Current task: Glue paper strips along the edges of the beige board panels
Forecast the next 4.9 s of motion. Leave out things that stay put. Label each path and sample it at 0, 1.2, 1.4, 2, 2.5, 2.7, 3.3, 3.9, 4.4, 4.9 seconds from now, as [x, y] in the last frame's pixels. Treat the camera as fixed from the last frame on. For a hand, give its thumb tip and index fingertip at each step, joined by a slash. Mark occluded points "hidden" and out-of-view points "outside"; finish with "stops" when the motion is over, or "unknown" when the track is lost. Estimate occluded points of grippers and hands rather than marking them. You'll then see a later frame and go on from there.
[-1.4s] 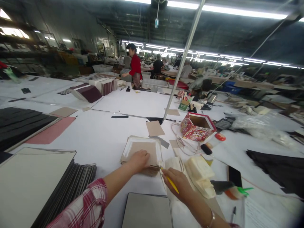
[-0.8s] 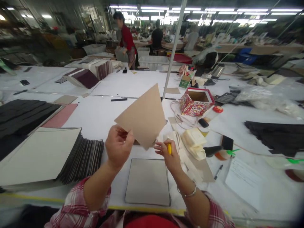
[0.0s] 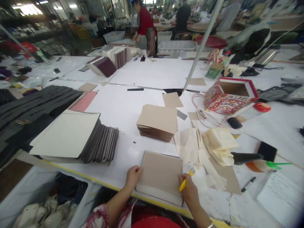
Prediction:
yellow glue brush: [186, 181] [189, 172] [184, 170] [185, 189] [180, 187] [181, 187] [179, 188] [188, 172] [203, 164] [197, 143]
left hand: [142, 168]/[141, 173] [142, 166]/[143, 160] [150, 176]/[156, 170] [144, 179]/[144, 166] [144, 171]/[141, 168] [144, 167]/[142, 167] [144, 166]/[142, 168] [156, 183]/[161, 173] [157, 189]/[162, 179] [160, 188]/[162, 179]
right hand: [180, 177]/[182, 177] [183, 173]/[187, 172] [177, 164]/[177, 159] [180, 186]/[182, 180] [173, 186]/[176, 181] [173, 187]/[176, 181] [173, 188]/[177, 182] [184, 168]/[180, 162] [198, 158]/[195, 157] [197, 147]/[193, 145]

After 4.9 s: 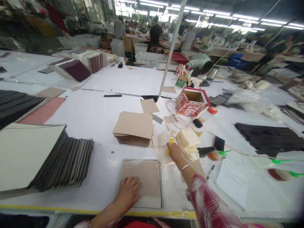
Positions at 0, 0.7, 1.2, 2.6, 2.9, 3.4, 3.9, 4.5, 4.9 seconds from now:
yellow glue brush: [170, 144] [161, 171] [150, 174] [159, 164] [159, 165] [153, 165] [148, 164] [156, 179] [175, 142]
cream paper strip: [164, 155] [141, 183] [139, 179] [140, 164] [141, 164] [138, 163] [138, 163] hidden hidden
pale grey dark-edged panel: [26, 155] [26, 155] [26, 155] [26, 155] [26, 155] [26, 155] [5, 156] [139, 180] [140, 188]
left hand: [139, 196]/[141, 185] [134, 187]/[136, 184] [131, 183]/[140, 175] [126, 163]/[124, 166] [126, 163]/[124, 167] [130, 168]/[134, 163] [26, 179]/[8, 165] [129, 204]/[135, 197] [139, 174]/[140, 162]
right hand: [170, 148]/[167, 147] [156, 169]/[155, 173] [145, 181]/[147, 175] [155, 165]/[156, 163] [156, 164]/[156, 163] [153, 169]/[151, 164] [140, 170]/[142, 162] [152, 179]/[153, 178] [169, 139]/[166, 135]

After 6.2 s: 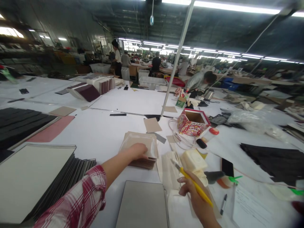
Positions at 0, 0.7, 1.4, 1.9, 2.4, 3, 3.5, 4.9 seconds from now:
yellow glue brush: [191, 181] [186, 205] [165, 210] [163, 205] [162, 202] [151, 195] [155, 187] [169, 205]
beige board: [140, 146] [151, 191] [143, 204] [141, 201] [140, 203] stops
left hand: [148, 157]/[144, 154] [127, 203]/[127, 193] [123, 200]/[120, 207] [124, 199]/[120, 209] [124, 198]/[121, 207] [125, 204]/[131, 193] [132, 221]/[135, 207] [153, 195]/[152, 197]
right hand: [188, 181]/[183, 173] [175, 199]/[179, 198] [161, 208]/[161, 208] [162, 205]/[161, 207] [162, 204]/[161, 203] [150, 196]/[149, 193] [149, 184]/[148, 178] [163, 209]/[165, 206]

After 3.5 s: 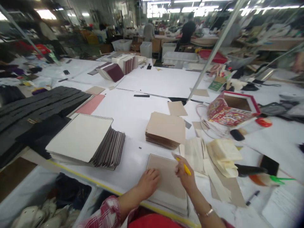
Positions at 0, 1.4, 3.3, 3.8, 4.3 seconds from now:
yellow glue brush: [183, 165] [199, 183] hidden [122, 150] [184, 181]
cream paper strip: hidden [192, 186] [166, 165] [166, 165] hidden
pale grey dark-edged panel: [80, 137] [80, 137] [80, 137] [86, 145] [160, 173]
left hand: [158, 185]/[161, 176] [183, 171]/[180, 173] [124, 158]/[125, 149] [96, 172]/[102, 158] [167, 211]/[172, 208]
right hand: [178, 162]/[176, 157] [193, 185]/[194, 182] unknown

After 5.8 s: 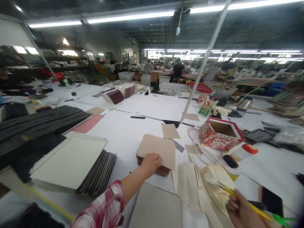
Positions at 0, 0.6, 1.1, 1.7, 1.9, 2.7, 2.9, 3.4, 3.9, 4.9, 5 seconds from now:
yellow glue brush: [233, 193] [156, 132] [184, 157] [192, 202] outside [184, 224] [182, 222] [183, 219] [186, 216] outside outside
beige board: [157, 149] [157, 149] [155, 149] [153, 170] [158, 204] [156, 214] [156, 212] [155, 214] stops
left hand: [160, 165]/[161, 159] [159, 163]/[160, 159] [160, 164]/[160, 160] [149, 186]/[147, 178] [153, 223]/[151, 209] [135, 207]/[132, 212] [135, 206]/[133, 208] [136, 208]/[134, 209] [135, 206]/[134, 206] [141, 215]/[147, 213] [141, 215]/[147, 213]
right hand: [220, 177]/[222, 183] [154, 131]/[154, 135] [181, 155]/[181, 159] [187, 192]/[189, 194] [191, 216]/[194, 217] [177, 217]/[179, 218] [176, 216]/[178, 217] [178, 215]/[179, 217] [176, 213]/[182, 215] [207, 221]/[204, 216] outside/[219, 227]

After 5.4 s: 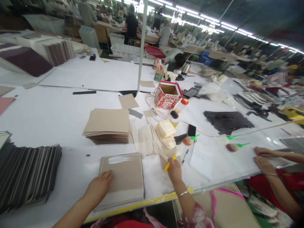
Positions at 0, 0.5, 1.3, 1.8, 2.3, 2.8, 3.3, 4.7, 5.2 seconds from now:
yellow glue brush: [170, 163] [158, 169] [137, 158] [138, 156] [139, 156] [138, 155] [127, 165] [104, 166] outside
cream paper strip: [164, 156] [148, 161] [119, 158] [119, 158] [121, 157] [121, 156] [110, 159] stops
pale grey dark-edged panel: [3, 139] [3, 139] [3, 139] [3, 139] [3, 139] [3, 139] [3, 139] outside hidden
left hand: [108, 183]/[113, 177] [145, 169]/[146, 154] [102, 161]/[100, 166] [104, 159]/[102, 163] [105, 159]/[103, 163] [104, 158]/[101, 159] [113, 175]/[111, 159] outside unknown
right hand: [169, 163]/[167, 161] [154, 164]/[153, 164] [132, 157]/[135, 155] [133, 155]/[136, 154] [135, 155]/[137, 154] [136, 155]/[138, 151] [127, 166]/[124, 164] [97, 176]/[94, 172] outside

